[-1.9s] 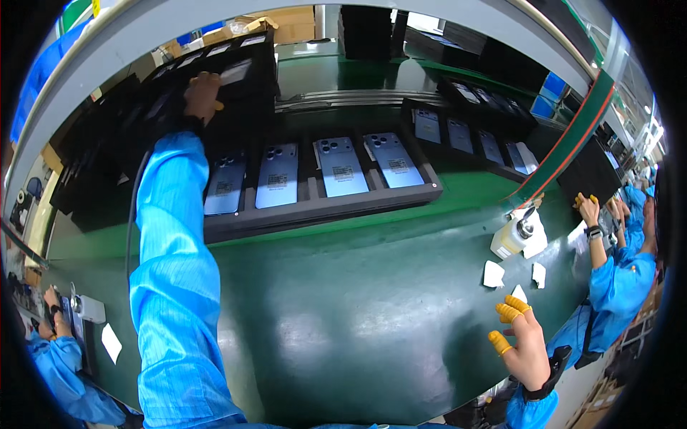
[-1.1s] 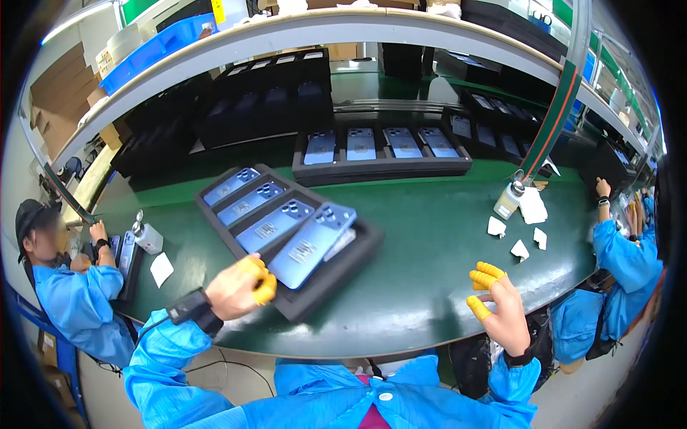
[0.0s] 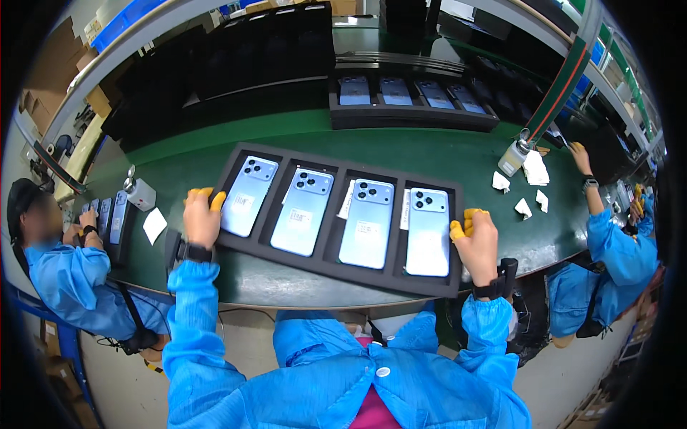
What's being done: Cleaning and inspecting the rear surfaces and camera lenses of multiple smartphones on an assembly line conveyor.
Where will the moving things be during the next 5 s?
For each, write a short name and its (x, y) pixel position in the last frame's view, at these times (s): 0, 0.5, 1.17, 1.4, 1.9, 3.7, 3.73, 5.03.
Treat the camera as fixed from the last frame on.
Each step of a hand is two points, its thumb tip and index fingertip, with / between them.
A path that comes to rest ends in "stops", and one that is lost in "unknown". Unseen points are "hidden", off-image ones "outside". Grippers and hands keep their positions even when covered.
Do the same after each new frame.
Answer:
black foam phone tray: (337, 219) (355, 244) (353, 247) (354, 248) (342, 249) stops
light blue smartphone: (248, 196) (248, 250) (247, 251) (246, 251) (241, 251) (244, 210) (244, 210) (261, 215)
light blue smartphone: (302, 211) (320, 247) (318, 248) (317, 248) (314, 249) (316, 254) (316, 253) (305, 208)
light blue smartphone: (367, 223) (394, 245) (392, 245) (393, 246) (387, 247) (387, 253) (386, 251) (377, 204)
light blue smartphone: (428, 233) (457, 242) (453, 241) (454, 241) (450, 241) (439, 196) (439, 196) (437, 201)
left hand: (218, 198)/(209, 192) (220, 259)/(208, 262) (217, 264)/(207, 262) (218, 262)/(208, 259) (210, 263)/(201, 261) (330, 216)/(324, 207) (330, 214)/(323, 205) (271, 178)/(258, 159)
right hand: (454, 226)/(466, 218) (484, 225)/(492, 212) (480, 227)/(489, 213) (481, 228)/(490, 215) (477, 229)/(485, 216) (362, 219)/(374, 203) (363, 219)/(375, 201) (433, 171)/(443, 158)

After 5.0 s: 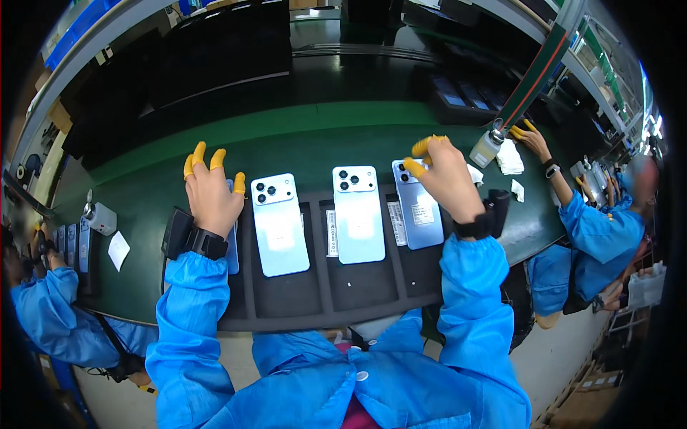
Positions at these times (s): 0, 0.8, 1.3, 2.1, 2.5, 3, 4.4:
light blue smartphone: (228, 231) (211, 225) stops
clear plastic protective films: hidden (420, 215) (349, 194) (313, 106) (275, 198) (259, 182) (218, 190)
left hand: (236, 188)/(220, 168) (410, 288)/(416, 252) (387, 346)/(409, 319) (359, 307)/(366, 265) (314, 383)/(331, 347) (289, 323)/(284, 277) (245, 326)/(223, 272)
right hand: (410, 171)/(420, 157) (433, 217)/(431, 215) (346, 240)/(350, 223) (346, 167)/(349, 159) (274, 272)/(273, 251) (279, 171)/(278, 179) (216, 213)/(219, 213)

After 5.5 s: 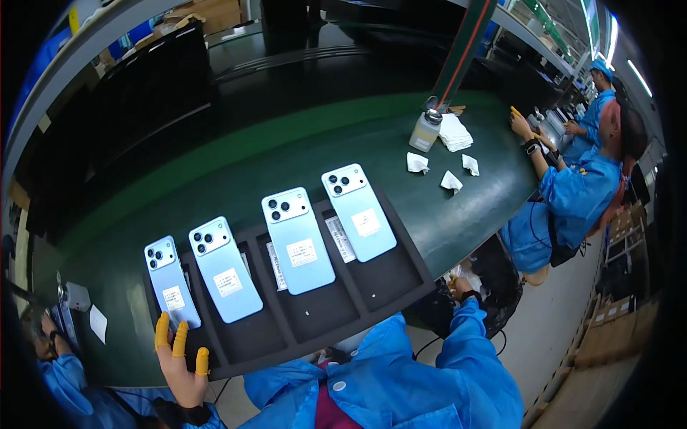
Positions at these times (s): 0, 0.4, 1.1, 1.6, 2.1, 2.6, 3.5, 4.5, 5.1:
white cleaning cloth: (451, 182) (451, 182) (447, 131) (249, 218) (244, 232) (256, 238) (252, 231) (253, 243) (244, 270)
left hand: (201, 350)/(182, 326) (198, 351)/(177, 328) (74, 371)/(55, 324) (225, 247)/(235, 223) (245, 241)/(247, 229) (232, 251)/(239, 227) (259, 256)/(249, 235) (239, 245)/(235, 229) (235, 238)/(241, 230)
right hand: (456, 278)/(454, 282) (505, 204)/(511, 195) (449, 139)/(445, 132) (277, 196)/(259, 192) (267, 231)/(259, 225) (286, 189)/(271, 198) (269, 230)/(257, 211) (273, 237)/(261, 220) (263, 257)/(245, 225)

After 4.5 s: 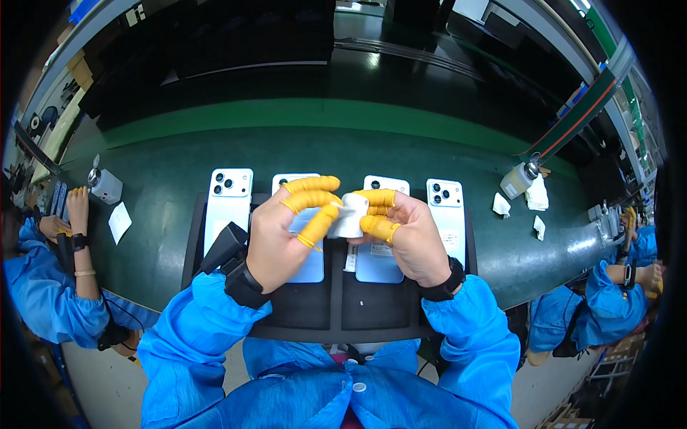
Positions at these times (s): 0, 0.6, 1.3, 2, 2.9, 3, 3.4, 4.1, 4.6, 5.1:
white cleaning cloth: (349, 216) (326, 238) (363, 217) (347, 189) (544, 310) (536, 329) hidden hidden hidden hidden
white cleaning cloth: (539, 227) (539, 227) (539, 227) (539, 227) (539, 227) (539, 227) (539, 227) (500, 174) (364, 174) (359, 178)
left hand: (330, 211)/(332, 194) (326, 202)/(332, 197) (318, 194)/(347, 193) (313, 198)/(305, 152) (290, 192)/(305, 162) (294, 195)/(307, 163) (288, 191)/(306, 170) (319, 201)/(330, 179) (352, 213)/(342, 181) (358, 208)/(349, 193)
right hand: (362, 218)/(355, 196) (349, 233)/(338, 194) (387, 197)/(390, 156) (379, 216)/(386, 177) (557, 310)/(564, 295) (551, 314)/(558, 305) (543, 247)/(546, 241) (509, 183)/(506, 173) (381, 178)/(370, 166) (368, 195)/(366, 176)

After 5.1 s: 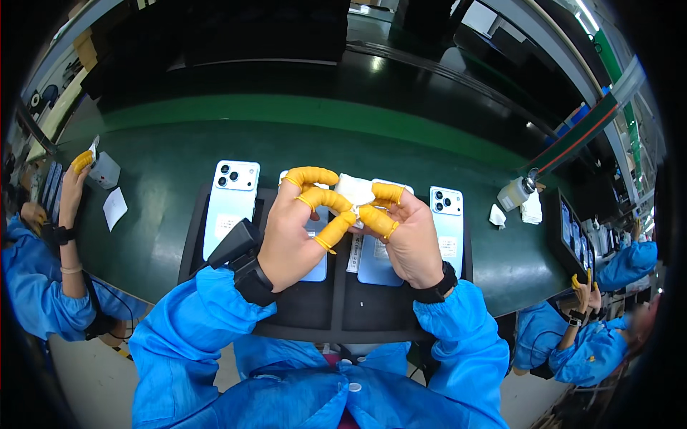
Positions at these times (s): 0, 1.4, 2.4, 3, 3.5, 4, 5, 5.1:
white cleaning cloth: (354, 193) (334, 197) (355, 215) (356, 213) (345, 208) (348, 200) (350, 226) (347, 226)
left hand: (349, 224)/(342, 208) (311, 185)/(307, 162) (284, 166)/(327, 165) (328, 206)/(328, 171) (319, 202)/(309, 150) (315, 199)/(317, 165) (338, 230)/(344, 193) (335, 223)/(340, 186)
right hand: (362, 211)/(363, 187) (369, 205)/(355, 195) (398, 193)/(385, 180) (400, 178)/(380, 171) (373, 205)/(379, 170) (360, 214)/(364, 190) (382, 182)/(360, 177) (382, 180)/(357, 177)

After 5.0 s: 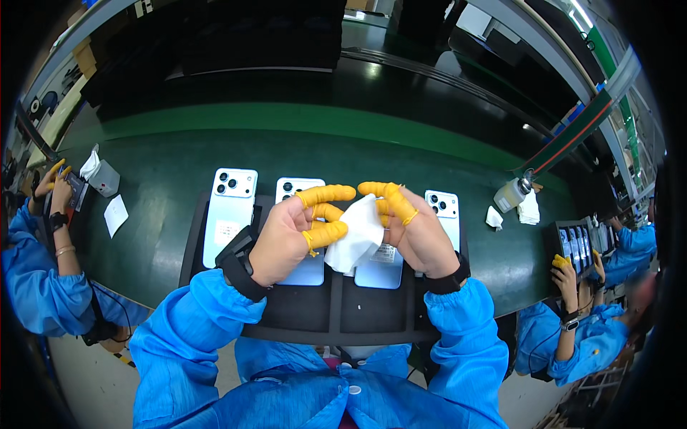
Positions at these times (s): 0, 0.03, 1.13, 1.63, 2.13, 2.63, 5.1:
white cleaning cloth: (356, 234) (354, 234) (347, 215) (359, 224) (353, 232) (343, 229) (529, 186)
left hand: (346, 237)/(350, 204) (342, 231)/(346, 198) (339, 223)/(331, 202) (335, 221)/(336, 191) (343, 232)/(343, 216) (326, 204)/(335, 206) (326, 107)/(325, 71)
right hand: (384, 191)/(363, 189) (384, 189)/(362, 190) (355, 221)/(353, 205) (365, 212)/(356, 193) (363, 208)/(348, 199) (354, 222)/(351, 209) (533, 200)/(529, 190)

